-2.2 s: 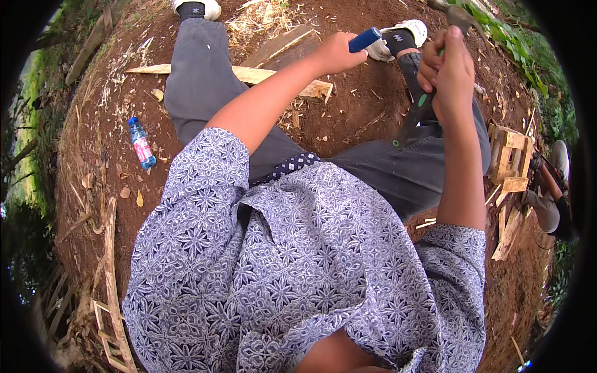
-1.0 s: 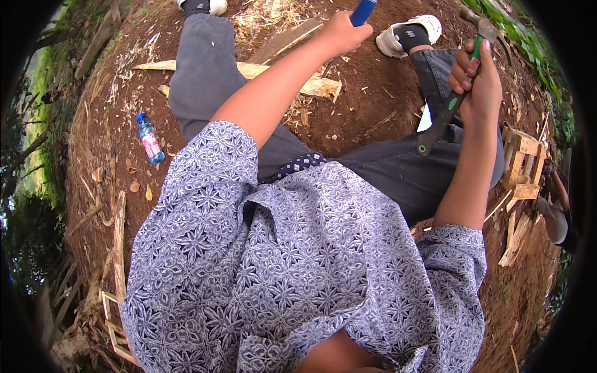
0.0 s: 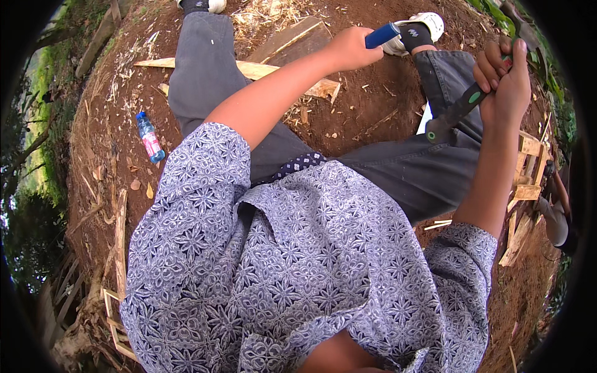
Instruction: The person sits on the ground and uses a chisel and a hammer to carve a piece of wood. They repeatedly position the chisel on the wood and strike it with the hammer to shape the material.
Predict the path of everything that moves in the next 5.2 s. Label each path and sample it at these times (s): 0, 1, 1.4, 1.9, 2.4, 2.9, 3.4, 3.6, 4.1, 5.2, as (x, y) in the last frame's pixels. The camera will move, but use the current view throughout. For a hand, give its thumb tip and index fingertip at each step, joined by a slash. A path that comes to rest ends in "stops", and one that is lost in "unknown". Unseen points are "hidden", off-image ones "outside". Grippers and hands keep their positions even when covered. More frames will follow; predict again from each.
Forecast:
blue-handled chisel: (375, 39) (341, 23) (259, 51) (365, 54) (396, 54) (365, 32) (384, 36) (393, 38) (406, 43) (363, 75)
green and black claw hammer: (485, 86) (457, 84) (452, 71) (416, 89) (434, 98) (420, 76) (424, 81) (426, 83) (434, 85) (406, 89)
small pale wood chunk: hidden hidden (317, 67) (322, 81) (326, 92) (205, 38) (331, 71) (365, 58) stops
left hand: (385, 53)/(371, 52) (355, 35)/(342, 40) (269, 28)/(262, 40) (364, 98)/(362, 36) (329, 107)/(338, 86) (225, 33)/(216, 23) (311, 56)/(321, 49) (325, 81)/(336, 74) (403, 350)/(412, 346) (271, 84)/(283, 64)
right hand: (481, 28)/(469, 44) (464, 45)/(451, 61) (466, 22)/(458, 34) (384, 24)/(403, 21) (408, 15)/(426, 19) outside/(423, 2) (400, 6)/(421, 7) (413, 5)/(430, 11) (453, 14)/(455, 17) (380, 20)/(379, 11)

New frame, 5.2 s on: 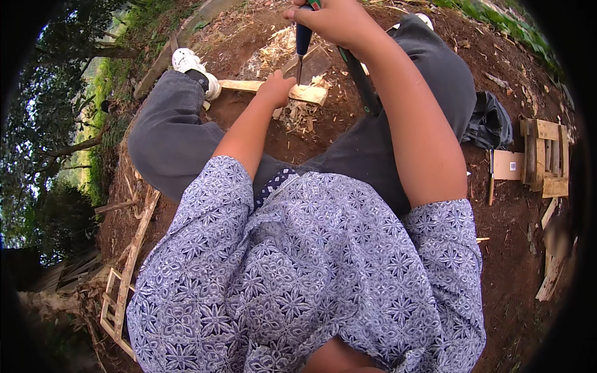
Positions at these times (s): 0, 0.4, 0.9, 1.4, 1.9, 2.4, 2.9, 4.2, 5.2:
blue-handled chisel: (302, 47) (293, 54) (297, 37) (301, 45) (351, 52) (341, 45) (346, 51) (359, 60) (301, 56)
green and black claw hammer: (343, 51) (326, 47) (366, 62) (363, 57) (403, 74) (401, 84) (407, 93) (411, 84) (355, 63)
long tapered pale wood plank: (257, 88) (255, 91) (249, 76) (264, 85) (262, 81) (264, 83) (265, 82) (260, 95) (268, 93)
left hand: (283, 99)/(294, 83) (288, 108)/(298, 94) (296, 83)/(293, 67) (304, 99)/(311, 83) (318, 105)/(320, 80) (322, 92)/(315, 74) (316, 94)/(306, 77) (321, 92)/(297, 79) (312, 38)/(309, 33)
right hand: (295, 7)/(297, 3) (284, 28)/(286, 24) outside outside (384, 23)/(397, 24) (388, 17)/(401, 16) (386, 13)/(397, 17) (391, 31)/(401, 31) (319, 17)/(326, 15)

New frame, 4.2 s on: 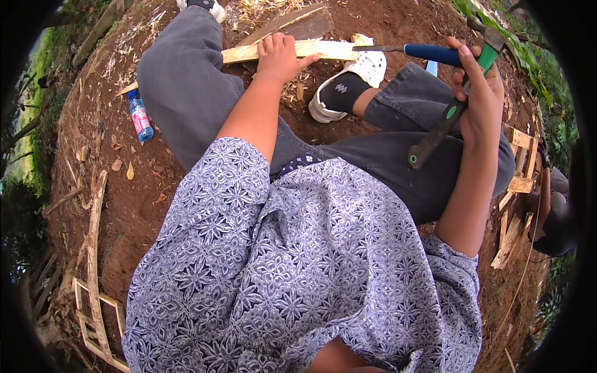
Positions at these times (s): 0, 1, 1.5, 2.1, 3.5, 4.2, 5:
blue-handled chisel: (412, 51) (319, 17) (298, 17) (289, 15) (287, 16) (290, 18) (287, 21)
green and black claw hammer: (461, 99) (401, 51) (408, 55) (401, 47) outside outside outside
long tapered pale wood plank: (244, 53) (257, 52) stops
left hand: (316, 58)/(286, 38) (340, 1)/outside outside (281, 1)/outside (296, 5)/(291, 5) (297, 9)/(294, 9) (298, 12)/(294, 11)
right hand: (465, 48)/(465, 47) outside (393, 2)/(392, 10) (381, 5)/(374, 12) outside outside outside

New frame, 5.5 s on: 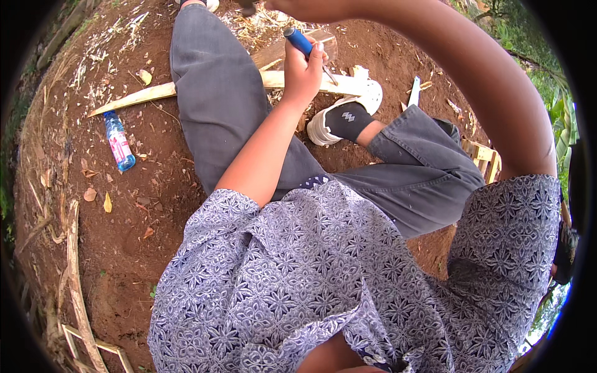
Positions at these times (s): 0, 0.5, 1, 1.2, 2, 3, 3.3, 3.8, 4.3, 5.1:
blue-handled chisel: (311, 54) (305, 55) (295, 47) (304, 50) (307, 46) (294, 52) stops
green and black claw hammer: (250, 6) (270, 11) (405, 68) (413, 76) (412, 43) (259, 24) (255, 24) (250, 27) (249, 29) (230, 32)
left hand: (308, 45)/(300, 45) (313, 46)/(305, 44) (300, 33)/(291, 32) (312, 39)/(303, 37) (316, 38)/(306, 34) (302, 41)/(295, 39) (300, 41)/(292, 39) (298, 42)/(292, 39) (297, 42)/(292, 41) (292, 42)/(289, 42)
right hand: (274, 10)/(284, 8) (284, 22)/(283, 17) (322, 10)/(334, 17) (348, 12)/(360, 28) outside (282, 9)/(302, 3) (263, 3)/outside (256, 17)/(270, 10) (246, 8)/(258, 6) (273, 30)/(278, 27)

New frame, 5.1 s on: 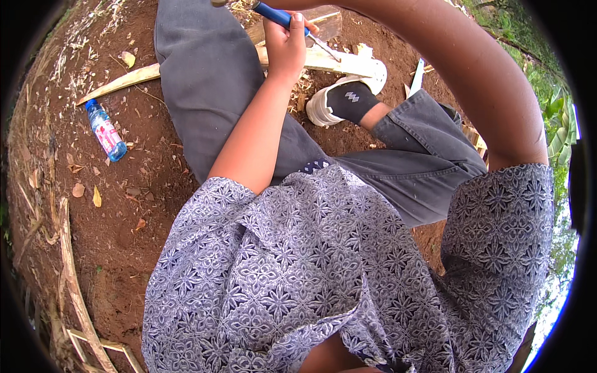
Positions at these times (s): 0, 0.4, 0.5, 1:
blue-handled chisel: (297, 28) (294, 30) (296, 30) (303, 12)
green and black claw hammer: (229, 3) (365, 5) (396, 14) (431, 54)
left hand: (299, 16)/(295, 15) (295, 17)/(289, 15) (298, 17)/(290, 15) (298, 2)/outside
right hand: (279, 2)/outside outside outside outside

